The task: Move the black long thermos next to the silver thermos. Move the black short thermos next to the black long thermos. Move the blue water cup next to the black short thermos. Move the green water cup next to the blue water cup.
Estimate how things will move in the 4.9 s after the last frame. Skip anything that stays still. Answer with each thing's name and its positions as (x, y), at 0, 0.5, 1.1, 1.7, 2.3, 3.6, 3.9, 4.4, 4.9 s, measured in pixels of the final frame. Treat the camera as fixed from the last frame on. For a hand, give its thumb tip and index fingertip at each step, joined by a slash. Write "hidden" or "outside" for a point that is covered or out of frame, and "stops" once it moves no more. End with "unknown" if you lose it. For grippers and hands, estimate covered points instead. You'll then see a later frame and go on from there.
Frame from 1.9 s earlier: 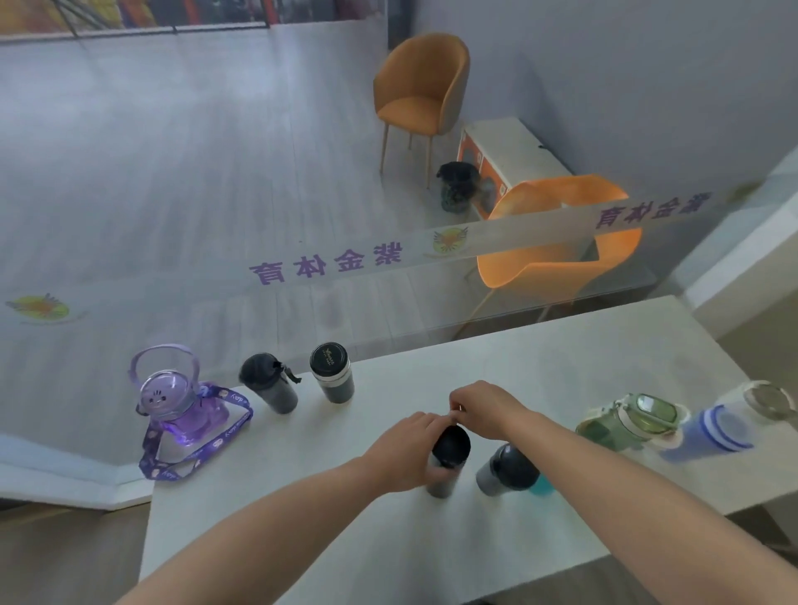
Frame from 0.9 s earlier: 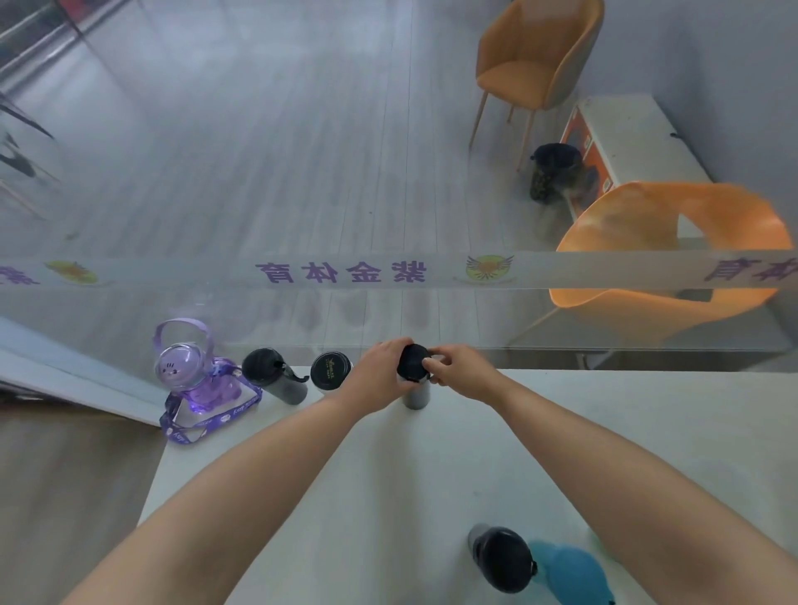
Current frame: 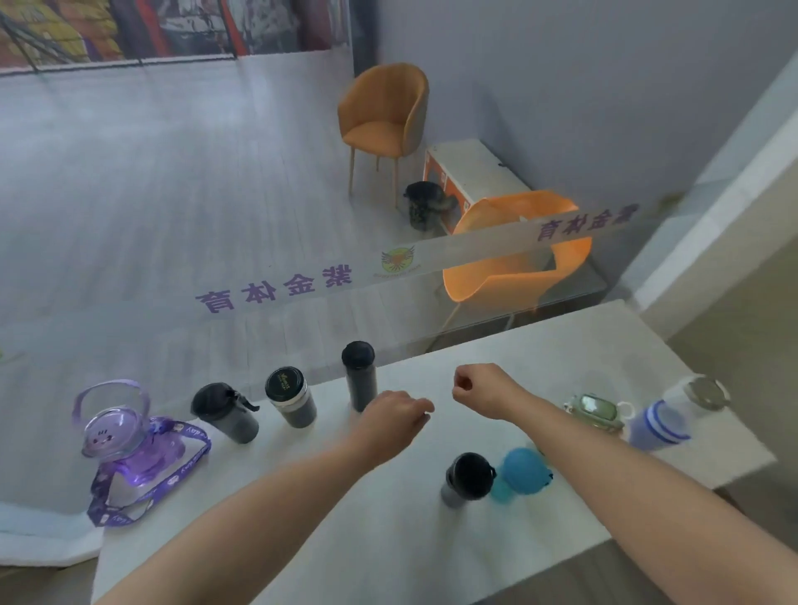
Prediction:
short black thermos: (466, 480) (474, 477) (441, 391) (430, 360) (422, 363) stops
teal blue water cup: (521, 474) (521, 474) (521, 474) (521, 474) (521, 474) (496, 344) (495, 344) (485, 342) (485, 342)
left hand: (423, 412)/(428, 406) (481, 498)/(481, 457) (449, 402)/(443, 374) (433, 369)/(428, 340) (538, 465)/(525, 420) (504, 350)/(494, 325) (502, 347)/(490, 323) (557, 368)/(553, 352) (602, 421)/(586, 382)
right hand: (455, 388)/(458, 392) (503, 447)/(491, 449) (460, 377)/(457, 374) (449, 346)/(444, 344) (518, 365)/(531, 371) (550, 344)/(559, 346) (543, 342)/(556, 346) (560, 360)/(563, 369) (616, 427)/(578, 386)

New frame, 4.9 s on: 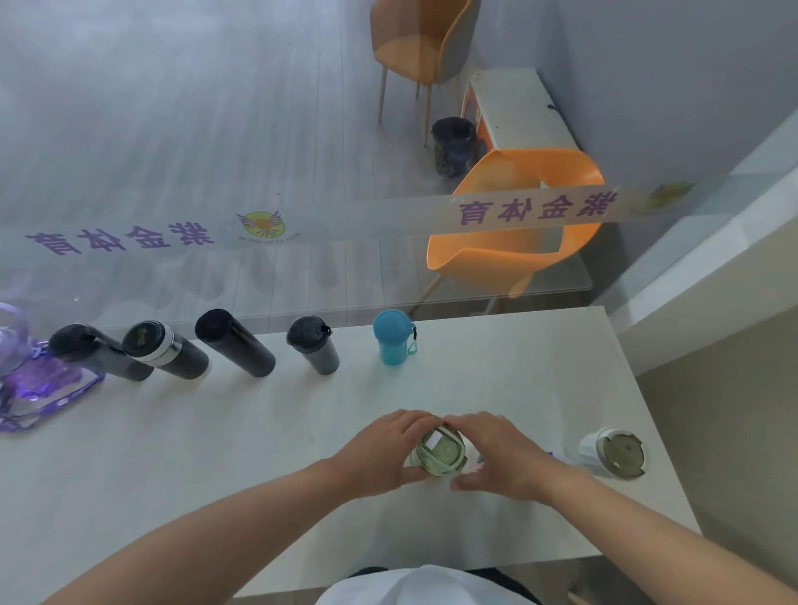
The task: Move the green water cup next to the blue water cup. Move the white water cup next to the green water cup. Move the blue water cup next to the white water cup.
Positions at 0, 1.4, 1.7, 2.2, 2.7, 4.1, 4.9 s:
green water bottle: (440, 452) (466, 324) stops
white cup with loop lid: (486, 465) (486, 465) (486, 465) (486, 465) (490, 455) (544, 323) (534, 328)
translucent cup with blue rim: (547, 477) (547, 477) (547, 477) (547, 477) (542, 465) (584, 322) (586, 325)
left hand: (437, 470)/(443, 418) (473, 329)/(474, 282) (487, 356)/(483, 322) (500, 462)/(511, 430) (478, 484)/(497, 440) (552, 344)/(544, 308) (595, 374)/(594, 367)
right hand: (448, 482)/(436, 419) (475, 327)/(473, 285) (504, 325)/(511, 293) (537, 451)/(536, 421) (558, 488)/(534, 438) (598, 336)/(583, 298) (635, 383)/(623, 359)

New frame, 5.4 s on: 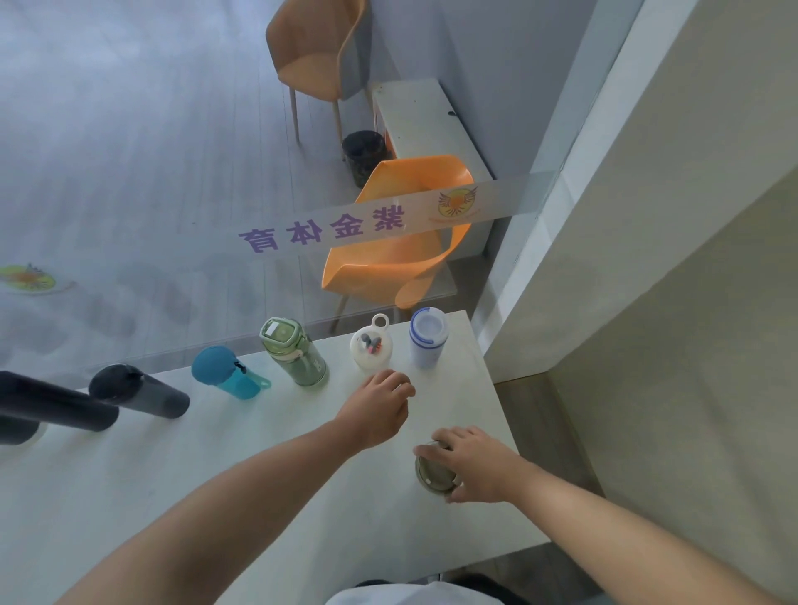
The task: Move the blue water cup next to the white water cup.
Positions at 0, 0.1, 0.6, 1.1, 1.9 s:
white bottle with olive-gray lid: (435, 470) (440, 464) (479, 360) (470, 329) (473, 323)
left hand: (402, 400)/(408, 396) (406, 397)/(411, 394) (421, 353)/(429, 344) (419, 360)/(428, 344) (417, 380)/(421, 360)
right hand: (450, 498)/(421, 450) (453, 490)/(428, 444) (479, 383)/(474, 340) (468, 347)/(465, 307) (476, 339)/(474, 298)

